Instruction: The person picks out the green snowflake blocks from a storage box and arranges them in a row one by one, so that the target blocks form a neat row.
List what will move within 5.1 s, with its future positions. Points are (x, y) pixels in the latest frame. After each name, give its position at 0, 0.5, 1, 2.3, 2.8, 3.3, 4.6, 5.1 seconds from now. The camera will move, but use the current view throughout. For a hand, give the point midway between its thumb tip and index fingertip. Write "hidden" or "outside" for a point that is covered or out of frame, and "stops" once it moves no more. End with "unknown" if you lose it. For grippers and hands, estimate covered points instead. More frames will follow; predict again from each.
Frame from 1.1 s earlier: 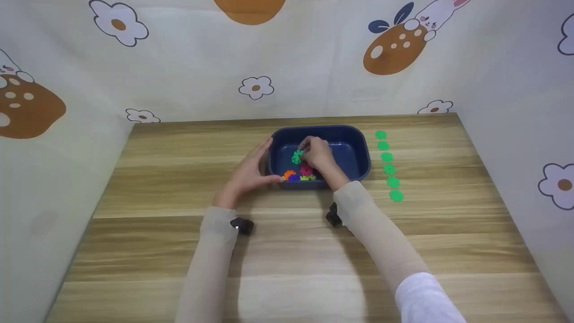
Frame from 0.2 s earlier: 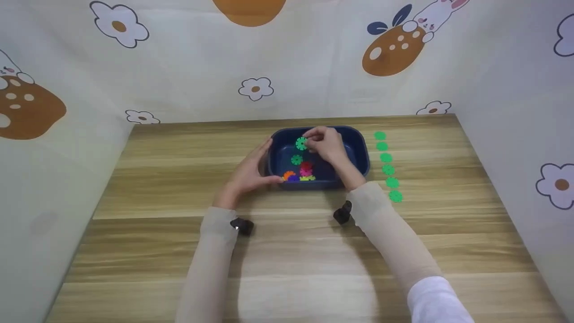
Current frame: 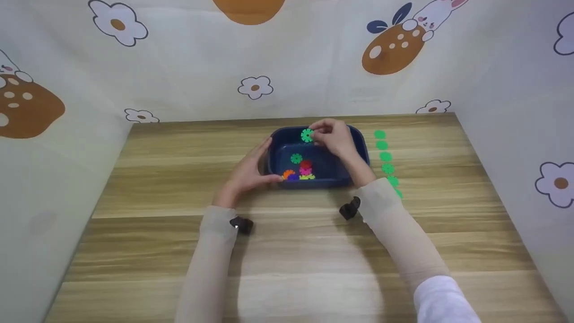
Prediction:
green snowflake block: (307, 135) (333, 124) (365, 115) (382, 120) (381, 123) stops
right hand: (308, 134) (335, 124) (366, 116) (384, 121) (382, 124) (383, 124) (328, 121) (295, 147)

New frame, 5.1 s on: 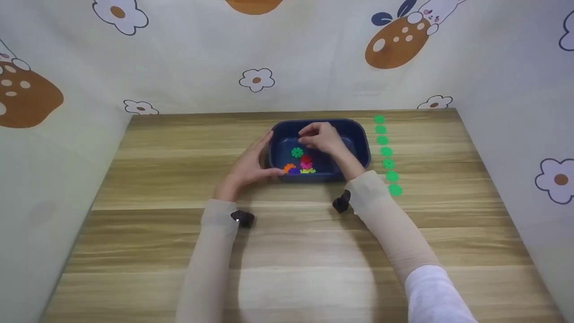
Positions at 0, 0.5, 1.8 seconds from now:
green snowflake block: (297, 153) (297, 153) (383, 154)
right hand: (296, 141) (293, 156) (382, 152)

